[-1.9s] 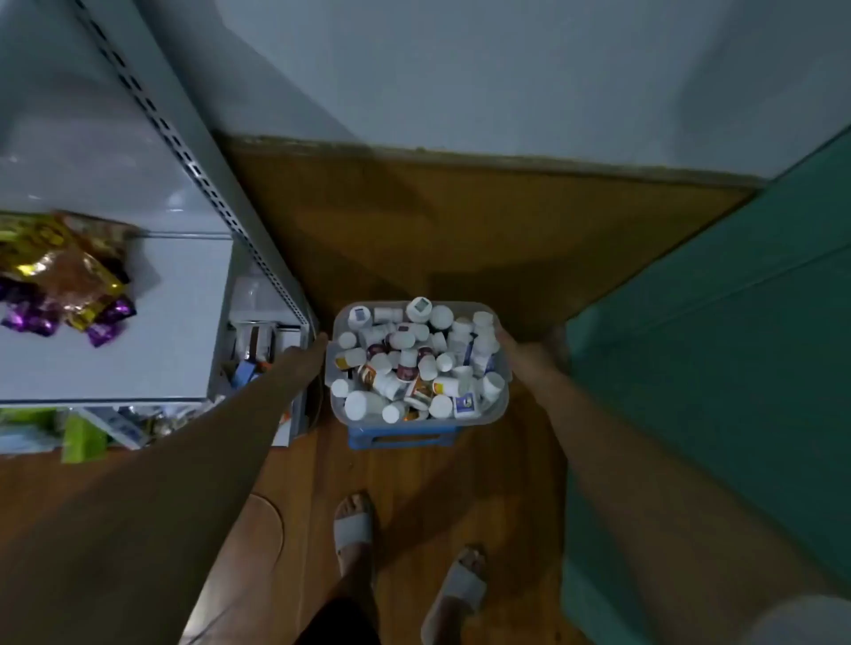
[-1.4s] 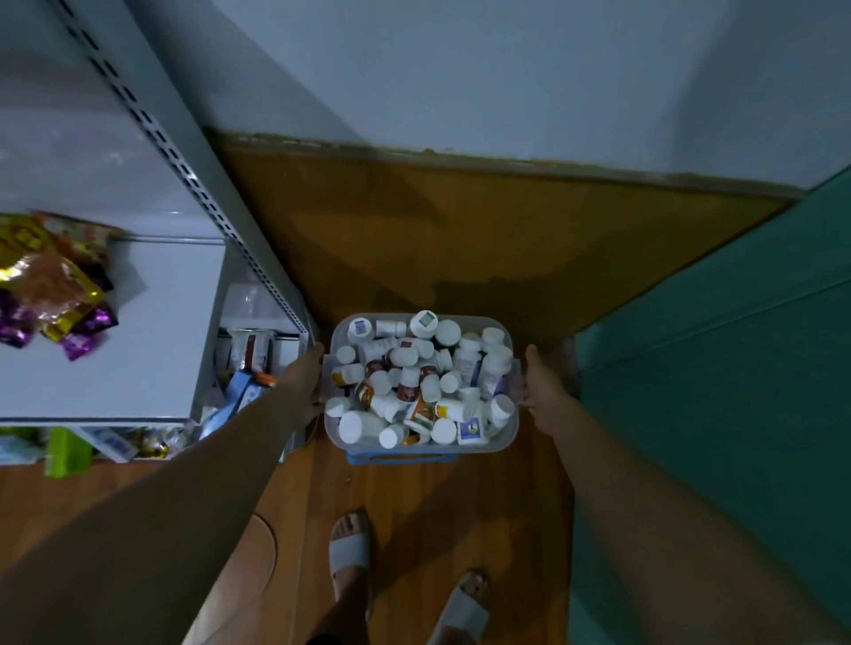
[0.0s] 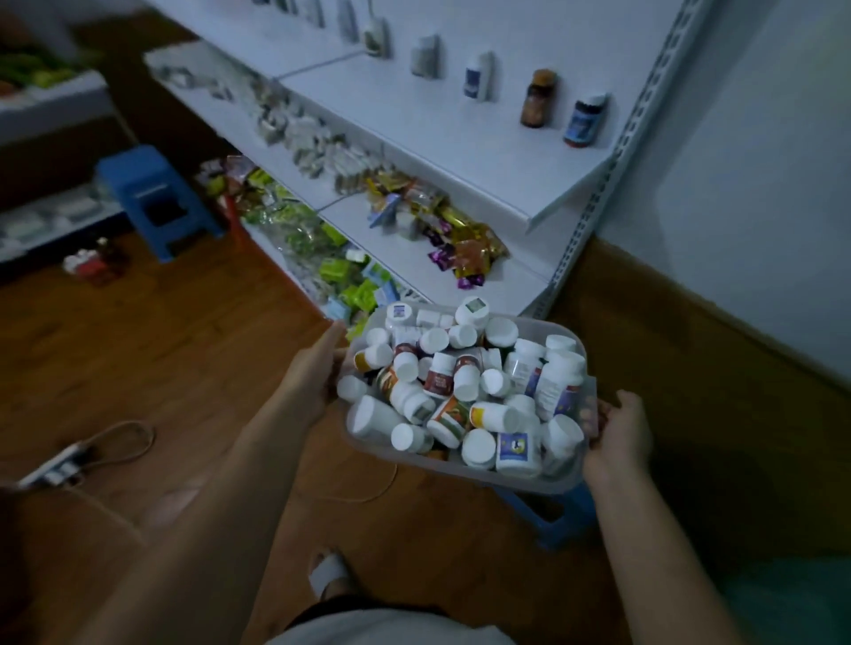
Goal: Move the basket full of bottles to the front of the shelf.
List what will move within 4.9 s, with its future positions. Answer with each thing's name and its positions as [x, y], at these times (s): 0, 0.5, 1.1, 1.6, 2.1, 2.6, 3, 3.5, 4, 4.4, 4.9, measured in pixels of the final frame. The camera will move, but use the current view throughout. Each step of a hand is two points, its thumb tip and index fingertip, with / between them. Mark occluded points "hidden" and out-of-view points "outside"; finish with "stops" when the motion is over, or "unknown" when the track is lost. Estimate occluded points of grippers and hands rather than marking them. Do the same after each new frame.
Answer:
clear plastic basket of bottles: [465, 395] [147, 287] [55, 137] outside outside outside outside outside [45, 44] [63, 70] [68, 76]
left hand: [344, 319]/[363, 358] [115, 313]/[136, 319] [4, 218]/[25, 227] outside outside outside outside outside [27, 103]/[39, 99] [44, 119]/[63, 123] [56, 124]/[67, 134]
right hand: [617, 393]/[595, 403] [356, 289]/[345, 297] [238, 173]/[232, 175] [153, 118]/[149, 110] [105, 89]/[107, 83] [102, 56]/[97, 47] [91, 47]/[84, 40] [103, 51]/[101, 62] [123, 78]/[132, 99] [142, 101]/[148, 117] [136, 100]/[150, 122]

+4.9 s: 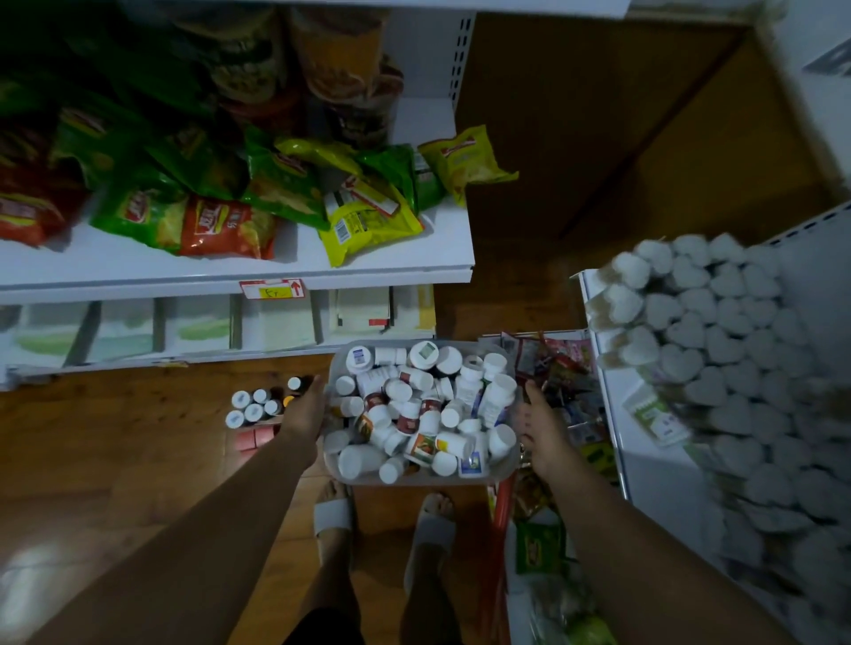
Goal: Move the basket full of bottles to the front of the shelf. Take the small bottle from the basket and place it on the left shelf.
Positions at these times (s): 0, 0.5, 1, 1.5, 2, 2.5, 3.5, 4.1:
clear plastic basket of bottles: [422, 412] [409, 429] stops
small white bottle with dark red label: hidden [395, 397] [395, 392] [359, 316] outside hidden outside outside
small white bottle with dark red label: hidden hidden [420, 374] [424, 327] hidden hidden outside outside
left hand: [323, 373]/[334, 391] [355, 389]/[343, 364] [396, 404]/[402, 374] [367, 306]/[374, 302] outside unknown
right hand: [520, 377]/[508, 407] [493, 369]/[492, 374] [403, 369]/[420, 382] [431, 323]/[436, 314] outside unknown

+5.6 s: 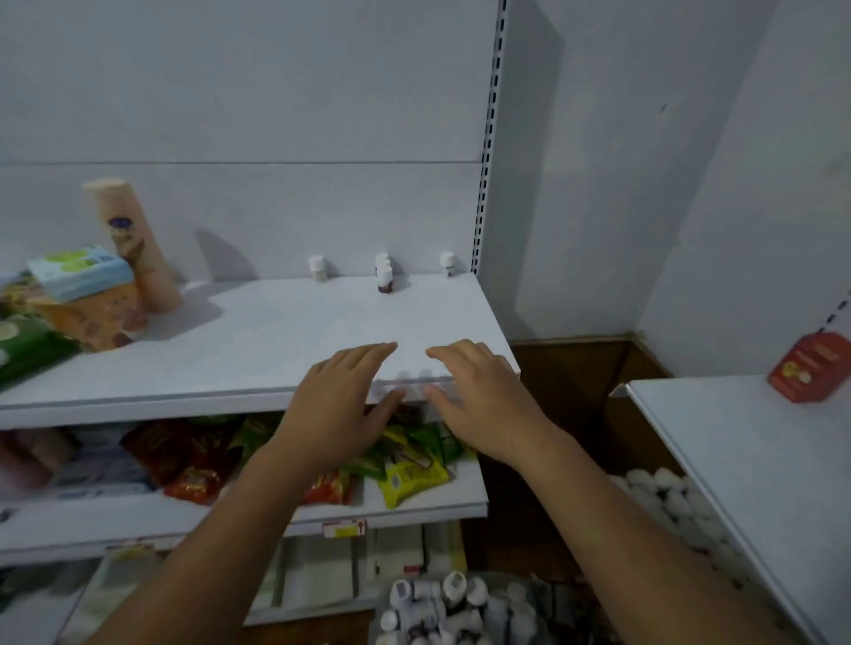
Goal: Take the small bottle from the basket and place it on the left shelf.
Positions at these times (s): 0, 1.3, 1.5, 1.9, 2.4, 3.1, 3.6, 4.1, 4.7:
small white bottle with dark red label: hidden outside outside [434, 558] [401, 399] [401, 304] [405, 281] [407, 276] [400, 271]
small white bottle with dark red label: hidden outside outside [460, 558] [442, 407] [419, 298] [422, 279] [414, 266] [401, 260]
left hand: [401, 389]/[393, 341] outside/[446, 639] outside/[448, 641] [438, 563]/[435, 548] [399, 409]/[404, 372] [405, 316]/[405, 299] [400, 298]/[416, 290] [366, 290]/[369, 282] [365, 247]/[395, 266]
right hand: [428, 383]/[429, 348] outside/[465, 636] outside/[465, 635] [452, 555]/[453, 546] [456, 389]/[439, 396] [413, 290]/[415, 294] [403, 282]/[417, 285] [405, 274]/[414, 271] [407, 277]/[399, 267]

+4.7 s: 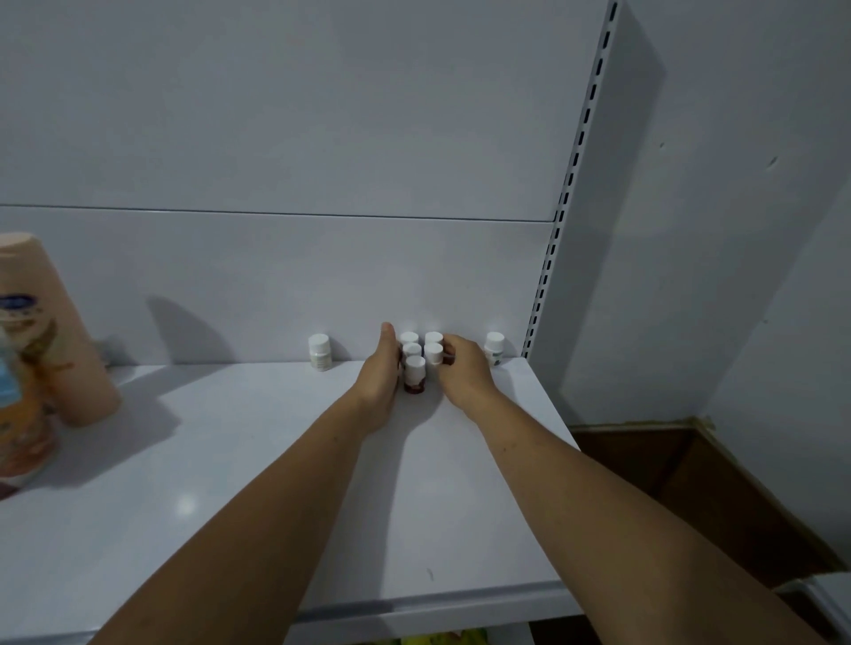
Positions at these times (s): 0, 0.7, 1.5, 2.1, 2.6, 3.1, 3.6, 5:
small white bottle with dark red label: hidden hidden hidden hidden hidden hidden outside [289, 513]
small white bottle with yellow label: outside outside outside outside outside outside outside [360, 453]
left hand: [389, 325]/[427, 349] [392, 328]/[429, 348] [425, 351]/[397, 329] outside outside outside outside [305, 509]/[299, 453]
right hand: [443, 364]/[430, 349] [444, 364]/[425, 365] [491, 423]/[501, 373] outside outside outside outside [353, 464]/[370, 414]

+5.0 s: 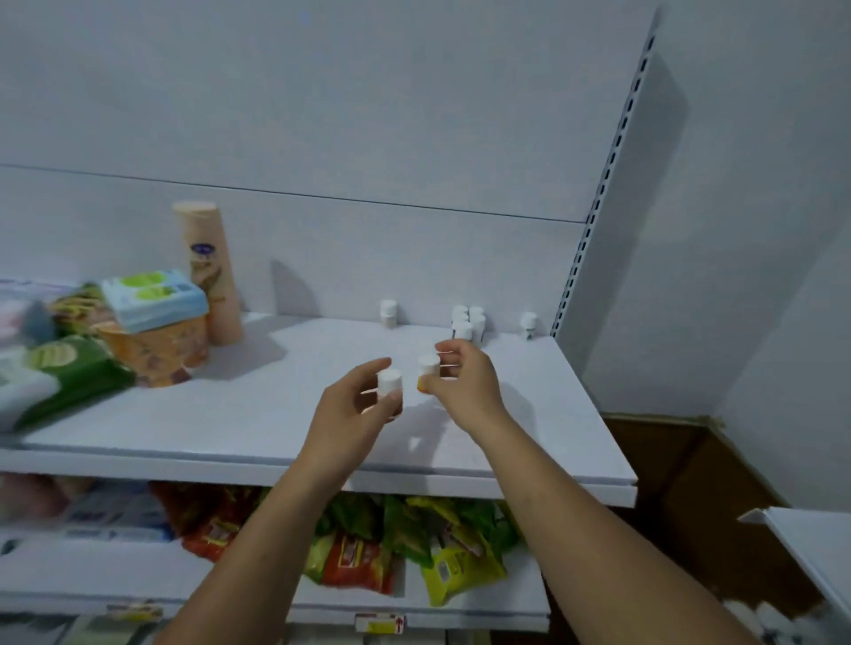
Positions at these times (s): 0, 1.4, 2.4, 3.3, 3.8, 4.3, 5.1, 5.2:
small white bottle with dark red label: [390, 390] [358, 367] [498, 346] [481, 335] stops
small white bottle with yellow label: [428, 371] [385, 322] stops
left hand: [399, 390]/[394, 358] [360, 368]/[361, 349] [424, 395]/[408, 369] [425, 396]/[408, 371] [430, 393]/[411, 367] [518, 605]/[502, 547] outside outside
right hand: [422, 380]/[436, 348] [401, 342]/[392, 324] [496, 353]/[496, 345] [479, 349]/[486, 337] [501, 390]/[514, 366] [550, 615]/[552, 555] outside outside

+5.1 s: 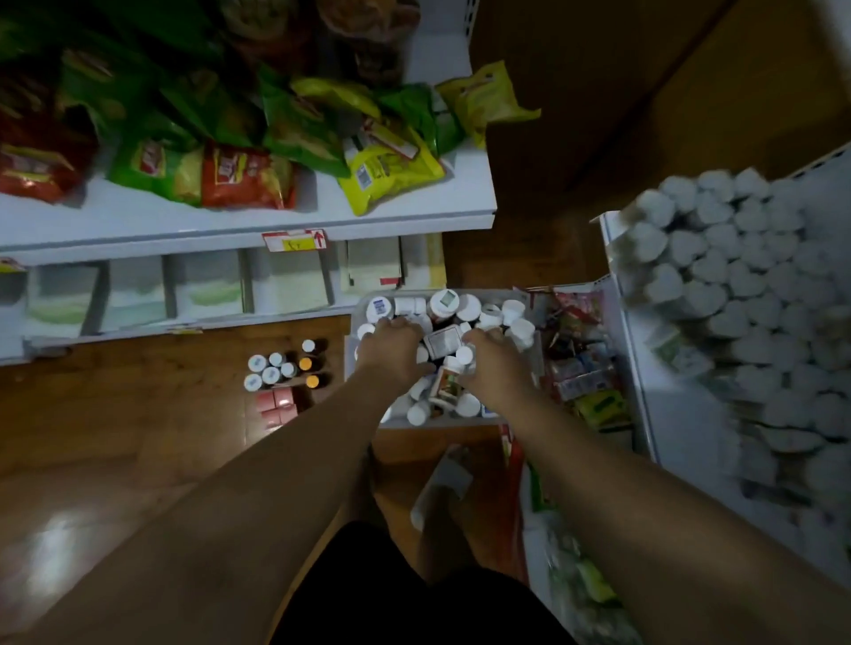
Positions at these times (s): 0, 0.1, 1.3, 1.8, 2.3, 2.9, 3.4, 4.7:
small white bottle with yellow label: [464, 356] [464, 356] hidden hidden hidden outside outside hidden

